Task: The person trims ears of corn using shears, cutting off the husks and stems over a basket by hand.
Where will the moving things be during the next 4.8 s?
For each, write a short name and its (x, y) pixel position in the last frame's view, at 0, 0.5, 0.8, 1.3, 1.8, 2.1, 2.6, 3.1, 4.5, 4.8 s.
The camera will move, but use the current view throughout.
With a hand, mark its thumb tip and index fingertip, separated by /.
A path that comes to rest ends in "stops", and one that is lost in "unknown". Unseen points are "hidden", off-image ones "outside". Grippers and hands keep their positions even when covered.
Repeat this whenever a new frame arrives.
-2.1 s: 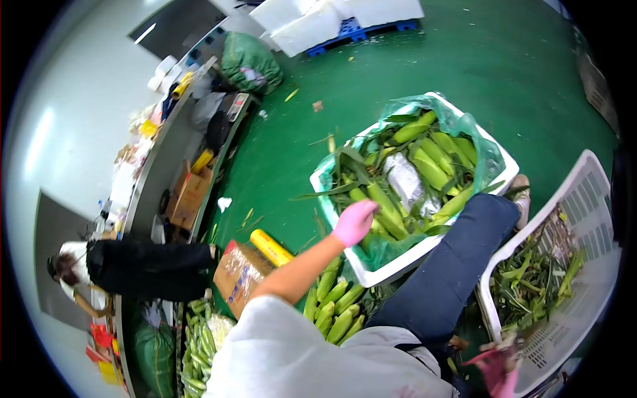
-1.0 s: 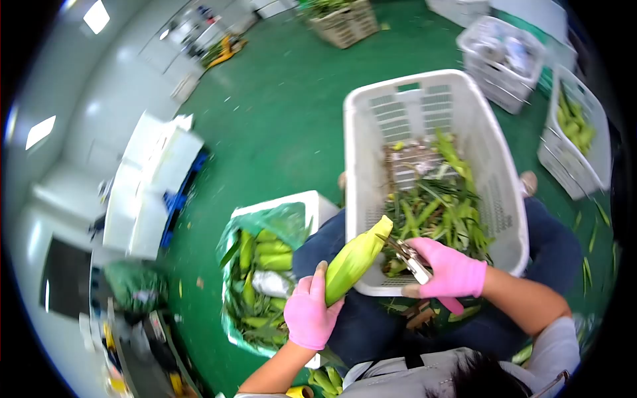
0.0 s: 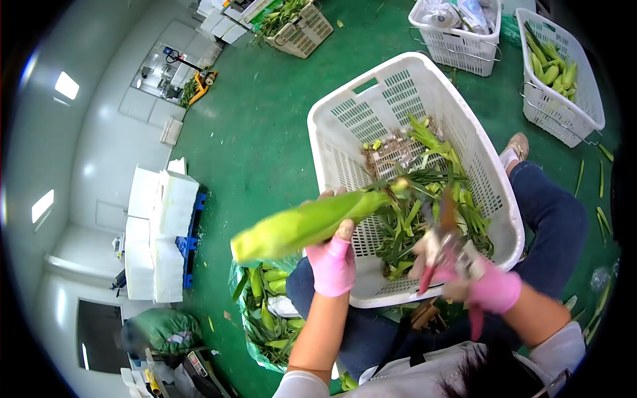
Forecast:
red-handled pruning shears: (448, 249) (419, 267) (408, 295) (414, 287) (414, 285) (386, 342) (359, 342) (383, 328) (432, 235) (451, 202)
green ear of corn: (304, 225) (333, 261) (321, 251) (342, 256) (339, 266) (303, 368) (343, 387) (343, 387) hidden hidden
green ear of corn: hidden hidden hidden hidden hidden hidden hidden (296, 336) (374, 244) (380, 249)
left hand: (347, 225)/(319, 195) (350, 267)/(347, 241) (319, 261)/(328, 234) (317, 275)/(337, 244) (311, 289)/(323, 261) (297, 375)/(304, 371) outside (292, 341)/(284, 342) (370, 295)/(359, 255) (349, 277)/(368, 235)
right hand: (433, 295)/(418, 246) (406, 292)/(406, 268) (396, 323)/(385, 297) (400, 320)/(400, 291) (399, 304)/(399, 288) (395, 369)/(388, 337) (365, 368)/(360, 341) (388, 353)/(381, 329) (436, 253)/(433, 243) (454, 225)/(451, 211)

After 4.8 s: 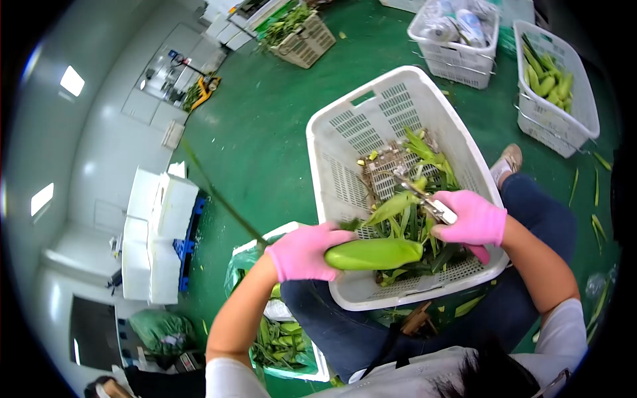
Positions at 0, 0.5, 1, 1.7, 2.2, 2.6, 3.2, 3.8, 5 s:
red-handled pruning shears: (436, 208) (437, 226) (407, 265) (419, 266) (415, 295) (406, 271) (376, 325) (384, 314) (434, 211)
green ear of corn: (370, 254) (395, 209) (378, 259) (380, 274) (370, 310) (317, 383) (331, 391) (331, 391) hidden
green ear of corn: hidden hidden hidden hidden hidden hidden hidden (242, 342) (373, 222)
left hand: (338, 276)/(357, 238) (375, 227)/(366, 210) (382, 272)/(378, 253) (373, 300)/(362, 277) (351, 326)/(380, 298) (298, 384)/(320, 376) (277, 345)/(274, 344) (243, 355)/(228, 353) (369, 256)/(359, 235)
right hand: (438, 229)/(436, 216) (419, 257)/(420, 220) (396, 294)/(397, 267) (416, 283)/(410, 257) (413, 325)/(401, 310) (405, 273)/(395, 269) (377, 335)/(377, 323) (386, 329)/(381, 316) (421, 224)/(422, 229)

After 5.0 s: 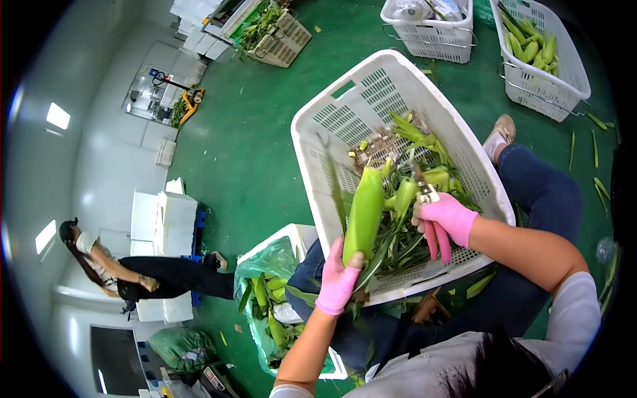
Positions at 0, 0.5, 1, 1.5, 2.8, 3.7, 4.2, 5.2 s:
red-handled pruning shears: (427, 197) (432, 171) (432, 181) (447, 264) (423, 258) (433, 260) (412, 256) (374, 277)
green ear of corn: (364, 217) (370, 215) (384, 217) (415, 233) (359, 291) (368, 274) (375, 277) (288, 338)
left hand: (363, 253)/(353, 231) (362, 251)/(367, 231) (368, 261)/(360, 227) (373, 213)/(358, 175) (355, 309)/(382, 279) (379, 289)/(369, 257) (389, 288)/(369, 251) (268, 367)/(270, 350)
right hand: (414, 212)/(416, 217) (422, 190)/(417, 185) (427, 159)/(409, 189) (459, 249)/(425, 259) (422, 285)/(420, 269) (419, 290)/(412, 277) (399, 285)/(394, 263) (361, 305)/(369, 259)

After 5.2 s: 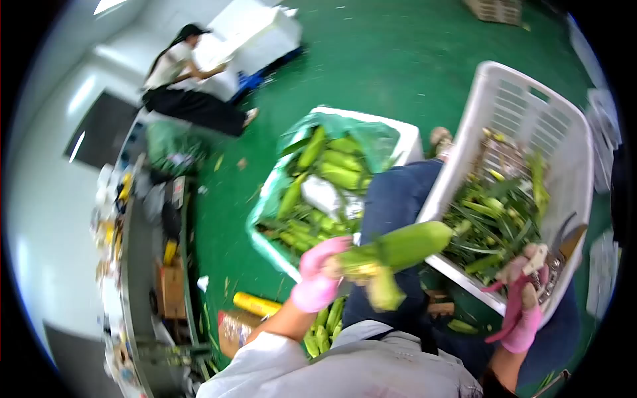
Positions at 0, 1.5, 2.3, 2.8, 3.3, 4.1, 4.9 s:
red-handled pruning shears: (538, 271) (464, 296) (522, 251) (563, 245) (569, 243) (510, 269) (487, 290)
green ear of corn: (291, 197) (289, 203) (434, 190) (553, 212) (534, 174) (516, 232) (267, 323)
left hand: (337, 269)/(346, 243) (288, 223)/(274, 217) (405, 198)/(439, 203) (538, 238)/(537, 206) (536, 204)/(535, 154) (477, 229)/(486, 214) (274, 321)/(268, 317)
right hand: (526, 287)/(528, 247) (452, 316)/(444, 290) (502, 279)/(511, 229) (554, 258)/(569, 219) (559, 254)/(556, 240) (492, 280)/(509, 254) (490, 302)/(472, 286)

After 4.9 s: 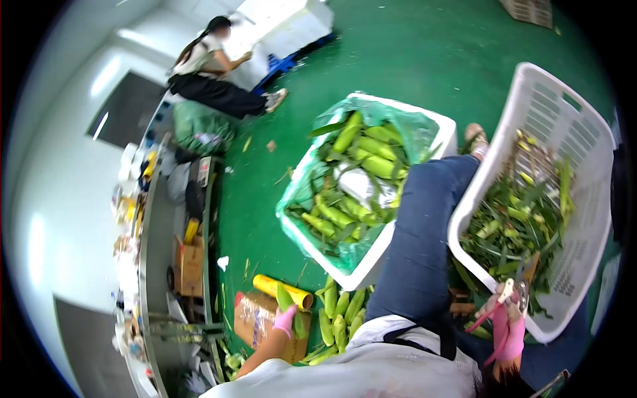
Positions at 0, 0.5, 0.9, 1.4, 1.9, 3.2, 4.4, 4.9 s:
red-handled pruning shears: (514, 294) (481, 302) (498, 296) (478, 288) (547, 277) (548, 278) (525, 311) (548, 262)
green ear of corn: (290, 308) (303, 309) hidden hidden hidden hidden hidden hidden
green ear of corn: (347, 133) (347, 133) (349, 129) (387, 196) (517, 249) (556, 233) (503, 234) (421, 268)
left hand: (295, 306)/(289, 302) (323, 192)/(321, 185) (358, 141)/(344, 141) (380, 188)/(396, 192) (511, 276)/(517, 224) (554, 260)/(556, 219) (496, 184)/(513, 205) (411, 246)/(458, 251)
right hand: (516, 306)/(500, 288) (475, 300)/(470, 291) (474, 289)/(470, 282) (452, 317)/(463, 274) (529, 296)/(542, 257) (537, 296)/(538, 269) (504, 332)/(506, 309) (565, 264)/(538, 252)

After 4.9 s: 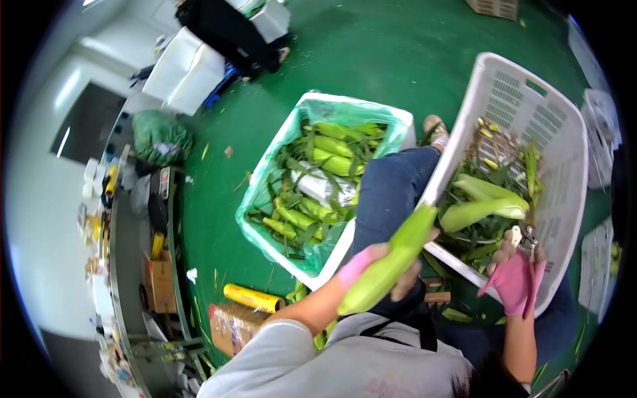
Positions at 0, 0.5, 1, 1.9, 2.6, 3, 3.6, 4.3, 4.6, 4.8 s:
red-handled pruning shears: (524, 244) (448, 294) (463, 296) (562, 269) (530, 250) (553, 236) (557, 222) (521, 258) (522, 257) (511, 261)
green ear of corn: (388, 264) (286, 327) hidden hidden hidden hidden hidden hidden hidden hidden
green ear of corn: (336, 164) (336, 164) (339, 159) (441, 184) (499, 231) (494, 217) (507, 218) (489, 204) (488, 198) (485, 194)
left hand: (375, 243)/(425, 243) (285, 332)/(277, 331) (347, 176)/(350, 162) (423, 138)/(456, 151) (522, 217)/(514, 237) (509, 239)/(505, 220) (518, 208)/(522, 227) (521, 223)/(508, 185) (499, 196)/(505, 189) (490, 185)/(497, 183)
right hand: (542, 244)/(512, 235) (445, 311)/(436, 287) (457, 299)/(439, 289) (545, 287)/(558, 237) (524, 262)/(530, 239) (544, 242)/(538, 242) (556, 224)/(568, 216) (511, 271)/(507, 252) (511, 273)/(511, 256) (499, 278)/(507, 250)

